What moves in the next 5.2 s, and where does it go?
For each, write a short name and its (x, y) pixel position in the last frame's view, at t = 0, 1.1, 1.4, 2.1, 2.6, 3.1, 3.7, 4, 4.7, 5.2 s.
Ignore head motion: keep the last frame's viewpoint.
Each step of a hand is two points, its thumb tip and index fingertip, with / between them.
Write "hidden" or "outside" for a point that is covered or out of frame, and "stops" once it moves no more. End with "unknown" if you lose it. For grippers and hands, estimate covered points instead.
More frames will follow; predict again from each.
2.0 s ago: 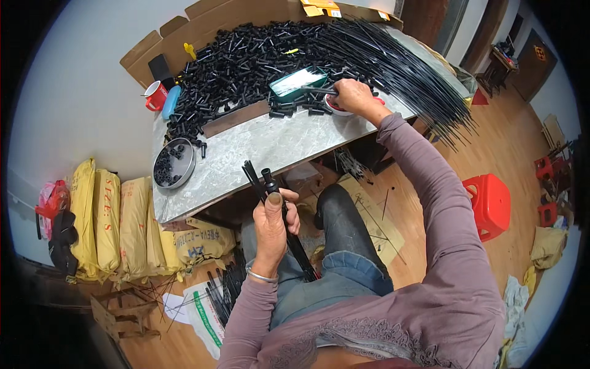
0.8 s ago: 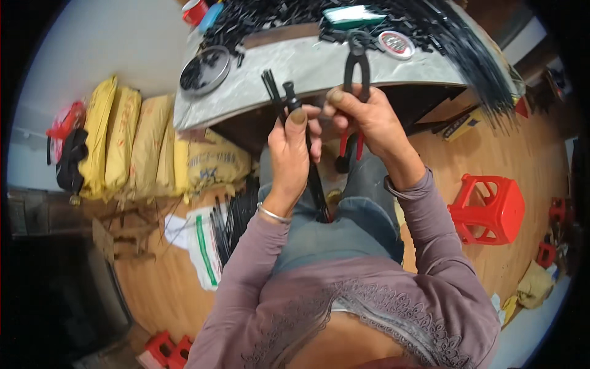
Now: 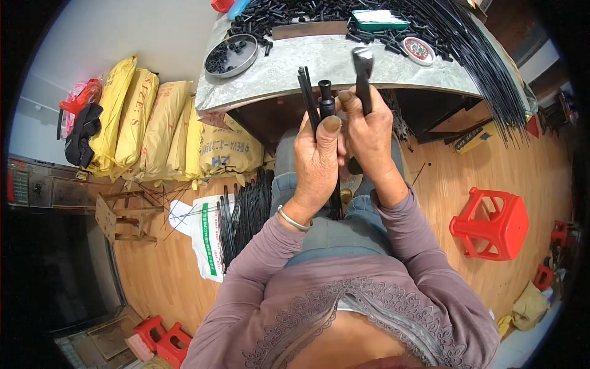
red-handled pincers: (365, 100) (359, 113) (363, 110) (383, 172) (381, 162) (397, 155) (382, 147) (363, 90) (363, 62) (363, 62)
black umbrella rib bundle: (330, 152) (324, 155) (323, 155) (329, 151) (329, 153) (330, 149) (326, 152) (326, 141) (282, 78) (442, 145)
left hand: (331, 118)/(341, 116) (312, 107)/(337, 104) (310, 104)/(347, 106) (324, 99)/(359, 130) (320, 99)/(358, 131) (316, 91)/(354, 121) (324, 95)/(349, 120) (309, 76)/(331, 89) (174, 31)/(201, 44) (379, 147)/(388, 157)
right hand: (345, 92)/(344, 100) (337, 114)/(331, 120) (336, 115)/(329, 117) (370, 174)/(367, 181) (363, 166)/(369, 177) (374, 159)/(373, 165) (360, 153)/(369, 153) (352, 99)/(366, 90) (343, 116)/(345, 113) (429, 131)/(422, 135)

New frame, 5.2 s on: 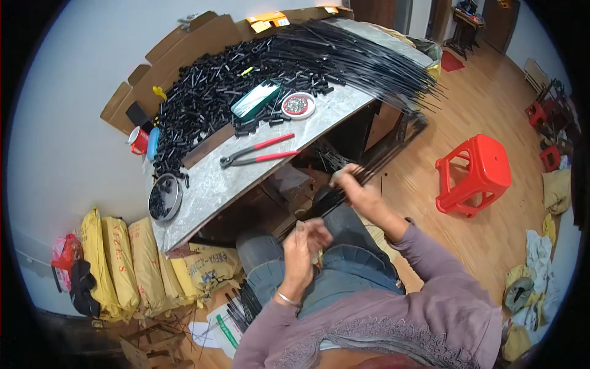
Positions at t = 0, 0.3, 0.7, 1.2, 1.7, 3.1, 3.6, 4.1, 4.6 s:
black umbrella rib bundle: (355, 180) (298, 229) (289, 241) (282, 244) (282, 249) (268, 251) (263, 238) (259, 236) (265, 240)
small black plastic ring cap: hidden hidden hidden hidden hidden hidden hidden (231, 197) (234, 208)
left hand: (299, 222)/(317, 219) (288, 202)/(287, 193) (263, 214)/(272, 209) (250, 211)/(259, 213) (259, 215)/(258, 220) (248, 216)/(253, 219) (174, 183)/(169, 184) (224, 191)/(239, 193) (223, 200)/(237, 200)
right hand: (337, 178)/(335, 183) (287, 227)/(297, 219) (276, 227)/(280, 220) (270, 216)/(278, 219) (273, 221)/(279, 225) (261, 230)/(261, 228) (254, 223)/(260, 222) (250, 221)/(255, 220) (254, 226)/(256, 225)

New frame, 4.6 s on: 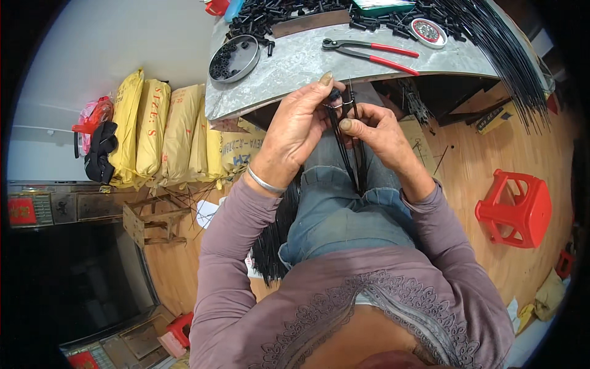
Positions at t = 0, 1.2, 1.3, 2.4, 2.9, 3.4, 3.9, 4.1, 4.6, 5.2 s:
black umbrella rib bundle: (350, 148) (355, 152) (356, 152) (361, 154) (366, 155) (369, 153) (367, 155) (365, 159) (356, 160) (347, 165)
small black plastic ring cap: (334, 95) (341, 96) (341, 96) (345, 98) (357, 106) (361, 101) (358, 104) (370, 116) (363, 96) (339, 102)
left hand: (325, 80)/(340, 87) (336, 81)/(337, 87) (338, 81)/(337, 87) (357, 105)/(345, 91) (356, 110)/(358, 96) (360, 104)/(363, 95) (356, 106)/(360, 93) (365, 112)/(376, 106) (375, 100)/(360, 88) (354, 105)/(346, 95)
right hand: (342, 126)/(342, 125) (338, 125)/(346, 130) (339, 124)/(346, 129) (355, 116)/(361, 121) (357, 119)/(361, 133) (362, 125)/(367, 137) (357, 127)/(360, 136) (363, 138)/(372, 140) (360, 114)/(364, 123) (358, 122)/(356, 121)

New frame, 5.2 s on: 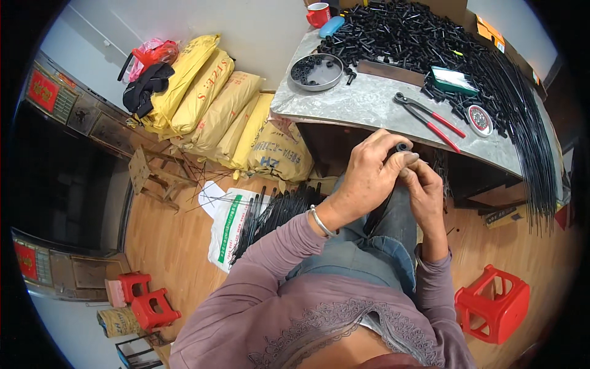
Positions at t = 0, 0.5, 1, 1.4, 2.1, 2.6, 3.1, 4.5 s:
red-handled pincers: (430, 119) (430, 119) (430, 119) (430, 119) (430, 119) (430, 119) (432, 116) (388, 198)
black umbrella rib bundle: (383, 200) (378, 197) (354, 189) (349, 188) (349, 187) (358, 189) (367, 189) (373, 194)
small black plastic ring cap: (400, 148) (393, 148) (351, 141) hidden hidden hidden hidden hidden
left hand: (412, 154)/(407, 144) (407, 160)/(401, 158) (361, 145)/(371, 156) (337, 147)/(363, 166) (343, 137)/(359, 162) (348, 138)/(365, 167) (356, 134)/(370, 164) (378, 123)/(382, 152)
right hand: (402, 170)/(401, 170) (394, 174)/(393, 172) (395, 157)/(390, 156) (366, 159)/(368, 144) (372, 151)/(377, 152) (387, 140)/(388, 148) (424, 118)/(433, 115) (385, 200)/(387, 200)

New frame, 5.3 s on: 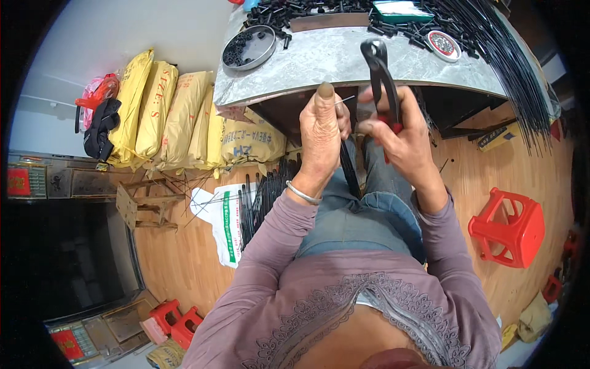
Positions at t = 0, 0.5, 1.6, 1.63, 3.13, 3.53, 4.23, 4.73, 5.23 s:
red-handled pincers: (387, 103) (374, 100) (384, 120) (383, 121) (393, 147) (388, 157) (395, 174) (382, 185) (382, 189)
black umbrella rib bundle: (346, 159) (342, 162) (329, 164) (328, 164) (325, 167) (327, 169) (338, 171) stops
left hand: (319, 88)/(341, 110) (334, 95)/(352, 118) (304, 94)/(333, 115) (304, 95)/(333, 115) (309, 108)/(344, 127) (303, 109)/(343, 130) (318, 120)/(355, 143) (317, 113)/(358, 146) (324, 107)/(362, 147)
right hand: (370, 124)/(372, 103) (357, 117)/(371, 102) (403, 138)/(387, 119) (403, 138)/(386, 118) (403, 168)/(391, 146) (406, 184)/(402, 164) (395, 188)/(395, 185) (385, 194)/(374, 193) (374, 187)/(382, 207)

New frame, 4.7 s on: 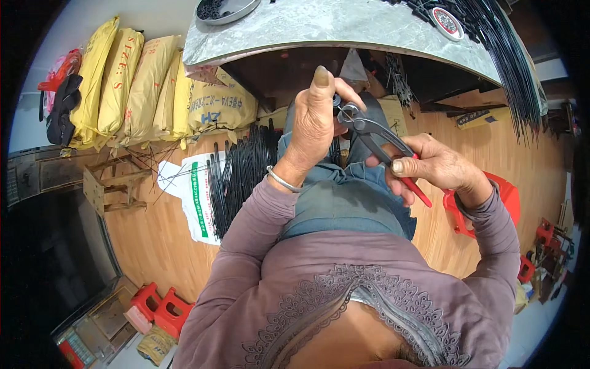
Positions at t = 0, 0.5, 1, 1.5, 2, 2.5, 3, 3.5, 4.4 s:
red-handled pincers: (391, 157) (386, 160) (449, 17) (453, 18) (430, 22) (354, 73) (355, 72) (355, 67) (341, 81)
black umbrella rib bundle: (336, 143) (337, 138) (332, 132) (324, 122) (316, 130) (312, 124) (311, 137) (322, 138) (311, 136)
small black plastic ring cap: hidden (340, 98) hidden hidden hidden (292, 87) hidden hidden hidden
left hand: (318, 67)/(358, 110) (325, 61)/(362, 112) (298, 64)/(343, 92) (308, 56)/(349, 85) (299, 64)/(345, 80) (279, 90)/(316, 71) (298, 100)/(318, 71) (317, 100)/(318, 66) (280, 94)/(314, 67)
right hand: (391, 166)/(372, 164) (375, 157)/(380, 179) (450, 27)/(449, 14) (451, 18)/(453, 14) (418, 12)/(421, 24) (332, 63)/(329, 83) (327, 64)/(326, 79) (326, 60)/(326, 65) (317, 90)/(315, 96)

